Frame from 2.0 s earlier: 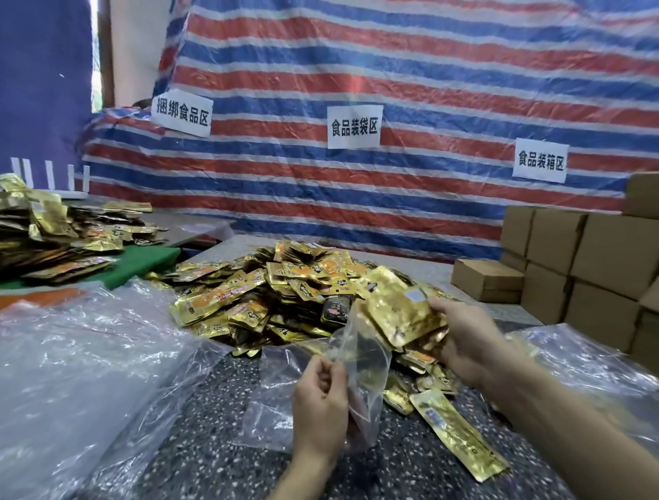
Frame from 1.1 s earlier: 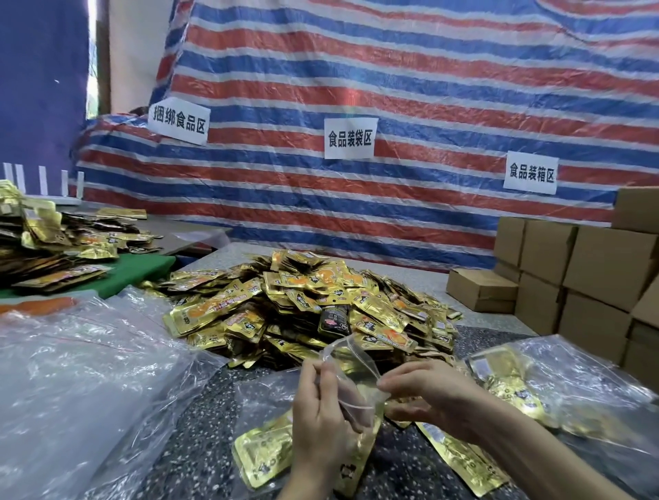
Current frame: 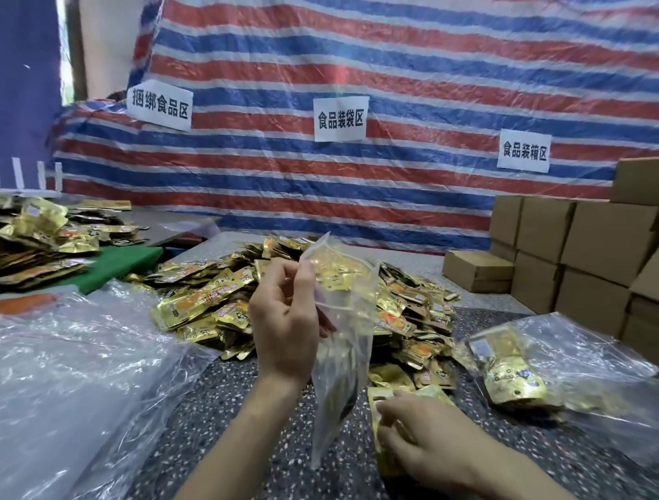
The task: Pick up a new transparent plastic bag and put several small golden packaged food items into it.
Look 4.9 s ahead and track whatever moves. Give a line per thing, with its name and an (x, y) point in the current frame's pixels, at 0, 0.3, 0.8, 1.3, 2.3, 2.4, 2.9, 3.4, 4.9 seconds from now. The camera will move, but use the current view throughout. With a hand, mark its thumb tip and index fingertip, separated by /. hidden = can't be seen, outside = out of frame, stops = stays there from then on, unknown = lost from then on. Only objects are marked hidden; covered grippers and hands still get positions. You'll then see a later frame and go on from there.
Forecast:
transparent zip bag: (340, 345) (345, 350) (360, 369) (345, 362) (366, 373) (368, 376) (377, 384) (372, 383) (400, 408)
bundle of golden snack packets: (338, 387) (347, 394) (344, 410) (334, 408) (346, 407) (342, 415) (364, 430) (351, 427) (357, 442)
single golden snack packet: (389, 431) (412, 427) stops
bundle of golden snack packets: hidden hidden (380, 318) (399, 272) (392, 321) (387, 344) (376, 399) (360, 404) (384, 437)
left hand: (302, 260)/(312, 288) (297, 291)/(311, 316) (319, 310)/(331, 332) (295, 302)/(313, 325) (341, 280)/(343, 312) (356, 258)/(353, 292) (389, 317)/(372, 290) (307, 331)/(304, 325) (350, 292)/(348, 296)
right hand: (375, 424)/(384, 430) (384, 336)/(380, 321) (366, 333)/(370, 321) (410, 253)/(406, 268) (377, 339)/(384, 328) (377, 342)/(386, 316) (429, 307)/(407, 294) (434, 311)/(410, 310) (338, 296)/(348, 299)

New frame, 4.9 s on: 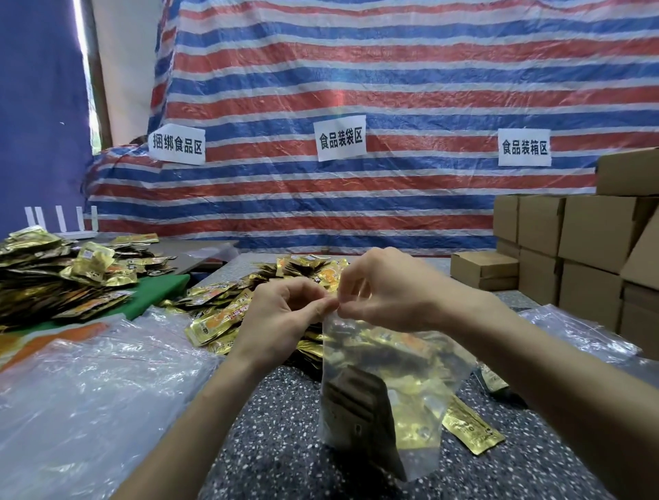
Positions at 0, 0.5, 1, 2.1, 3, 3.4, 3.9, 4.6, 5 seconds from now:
transparent zip bag: (383, 390) (381, 396) (364, 400) (367, 400) (366, 403) (370, 403) (386, 392) (407, 390) (410, 390)
bundle of golden snack packets: (350, 418) (350, 419) (345, 423) (344, 429) (343, 430) (345, 431) (349, 428) (363, 426) (363, 422)
bundle of golden snack packets: (371, 412) (372, 416) (361, 420) (393, 422) (393, 423) (394, 425) (399, 424) (415, 425) (416, 426)
left hand: (339, 301)/(338, 305) (336, 310)/(335, 311) (318, 304)/(320, 309) (343, 302)/(343, 308) (342, 312)/(346, 310) (345, 307)/(342, 316) (338, 301)/(338, 310) (338, 304)/(340, 313) (352, 302)/(354, 310)
right hand: (329, 305)/(338, 307) (338, 303)/(334, 307) (341, 348)/(356, 336) (348, 307)/(348, 308) (343, 312)/(346, 308) (345, 313)/(353, 317) (413, 317)/(408, 321) (474, 327)/(461, 323) (461, 343)/(461, 331)

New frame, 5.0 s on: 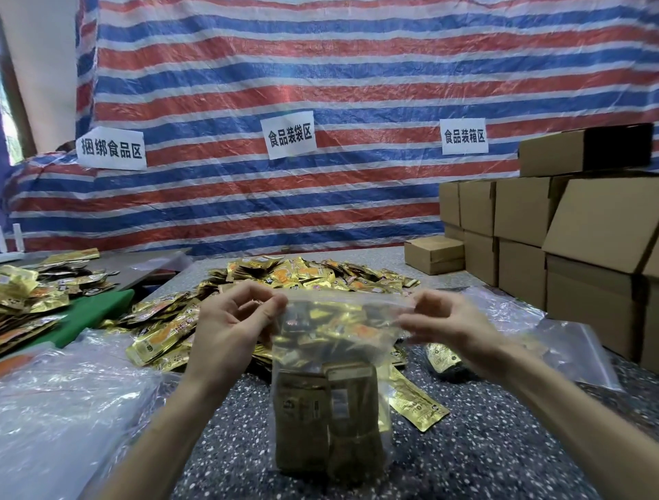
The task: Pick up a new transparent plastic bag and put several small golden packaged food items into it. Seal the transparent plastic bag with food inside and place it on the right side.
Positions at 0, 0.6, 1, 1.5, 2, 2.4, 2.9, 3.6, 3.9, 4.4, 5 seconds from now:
transparent zip bag: (333, 383) (444, 297) (467, 322) stops
transparent zip bag: hidden hidden hidden hidden (42, 437) (42, 437) (42, 446) (85, 433) (78, 444) (108, 423) (275, 390)
left hand: (283, 301)/(286, 309) (306, 329)/(313, 321) (312, 351)/(320, 350) (265, 370)/(271, 366) (141, 416)/(130, 447) (130, 410)/(98, 415) (57, 434)/(67, 416) (192, 400)/(187, 401) (116, 445)/(106, 427) (145, 361)/(148, 380) (322, 408)/(321, 408)
right hand: (393, 328)/(396, 316) (464, 269)/(462, 267) (494, 340)/(492, 338) (325, 359)/(320, 361) (327, 378)/(323, 379) (332, 374)/(327, 375) (329, 377)/(324, 379) (343, 362)/(334, 364) (328, 372)/(319, 373) (168, 472)/(161, 463) (325, 369)/(327, 381)

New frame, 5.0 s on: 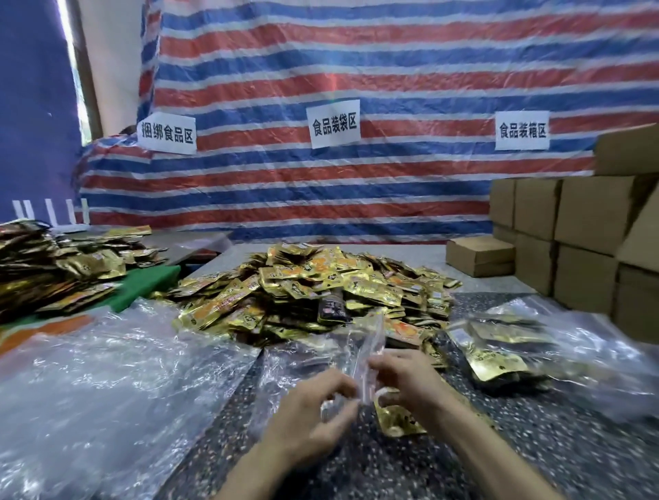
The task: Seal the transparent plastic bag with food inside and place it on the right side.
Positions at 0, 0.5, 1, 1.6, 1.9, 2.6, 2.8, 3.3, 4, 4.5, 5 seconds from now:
transparent zip bag: (314, 376) (340, 399) (360, 406) (334, 376) (311, 344) (312, 367) (319, 371) (323, 379) (334, 369) (343, 344) (350, 333)
bundle of gold and black snack packets: hidden hidden hidden hidden hidden (360, 292) (374, 300) (349, 307) (357, 336) (343, 347) (348, 353)
left hand: (360, 401)/(359, 401) (380, 380)/(358, 394) (370, 393)/(360, 382) (321, 343)/(327, 354) (317, 297)/(315, 296) (308, 318)/(303, 324) (320, 325)/(323, 323) (336, 344)/(337, 321) (339, 324)/(335, 306) (316, 311)/(320, 300) (291, 290)/(299, 286)
right hand: (364, 362)/(366, 374) (357, 395)/(357, 400) (365, 386)/(381, 405) (401, 311)/(386, 353) (331, 297)/(341, 291) (383, 260)/(377, 283) (395, 279)/(376, 299) (385, 284)/(380, 282) (361, 290)/(362, 319) (380, 322)/(356, 299) (388, 286)/(383, 283)

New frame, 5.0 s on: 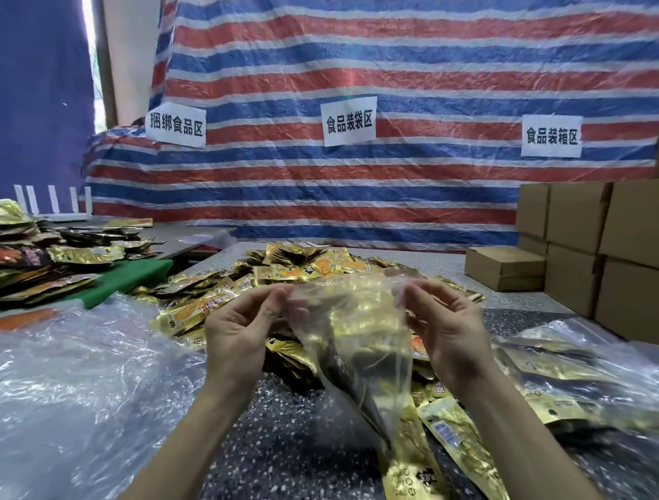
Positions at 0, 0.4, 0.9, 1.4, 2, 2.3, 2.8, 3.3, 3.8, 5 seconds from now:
transparent zip bag: (355, 356) (334, 380) (332, 383) (333, 385) (333, 388) (333, 386) (333, 386) (328, 388) (328, 384) (353, 386)
bundle of gold and black snack packets: (350, 381) (331, 406) (330, 408) (330, 411) (329, 412) (330, 413) (330, 414) (328, 419) (312, 411) (338, 444)
bundle of gold and orange snack packets: hidden hidden hidden hidden hidden (386, 330) (432, 274) (350, 330) (338, 389) (357, 428)
left hand: (280, 293)/(292, 288) (283, 306)/(290, 301) (292, 310)/(301, 306) (297, 315)/(304, 312) (294, 316)/(303, 312) (294, 313)/(301, 311) (295, 316)/(304, 312) (291, 308)/(300, 307) (279, 292)/(285, 287) (289, 298)/(296, 297)
right hand: (409, 295)/(401, 291) (370, 365)/(355, 371) (373, 368)/(351, 356) (370, 374)/(350, 336) (346, 361)/(355, 331) (384, 324)/(391, 307) (436, 293)/(450, 278) (370, 332)/(364, 312) (367, 346)/(355, 313) (403, 294)/(400, 300)

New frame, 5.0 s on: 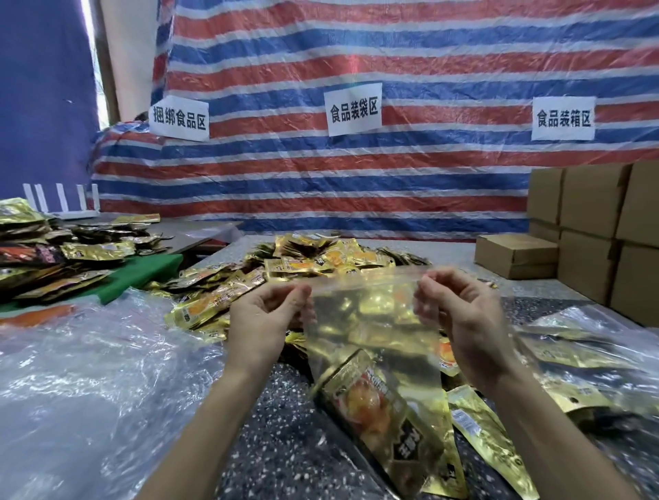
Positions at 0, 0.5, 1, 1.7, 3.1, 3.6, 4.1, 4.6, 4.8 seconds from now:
transparent zip bag: (373, 376) (395, 376) (398, 369) (375, 385) (374, 393) (370, 380) (367, 374) (356, 362) (332, 363)
bundle of gold and black snack packets: (360, 433) (388, 432) (391, 427) (343, 407) (339, 414) (342, 408) (336, 408) (322, 398) (292, 399)
bundle of gold and orange snack packets: (379, 418) (405, 421) (411, 416) (385, 418) (386, 422) (382, 417) (370, 415) (352, 413) (331, 412)
left hand: (305, 290)/(312, 288) (317, 309)/(322, 320) (312, 302)/(318, 303) (319, 302)/(323, 304) (328, 304)/(332, 316) (317, 293)/(325, 303) (302, 290)/(316, 295) (279, 278)/(291, 286) (287, 281)/(301, 288)
right hand: (422, 284)/(418, 290) (427, 279)/(416, 287) (440, 278)/(423, 285) (318, 309)/(329, 308) (325, 307)/(332, 312) (339, 296)/(347, 300) (439, 294)/(434, 301) (477, 264)/(467, 275) (397, 353)/(392, 296)

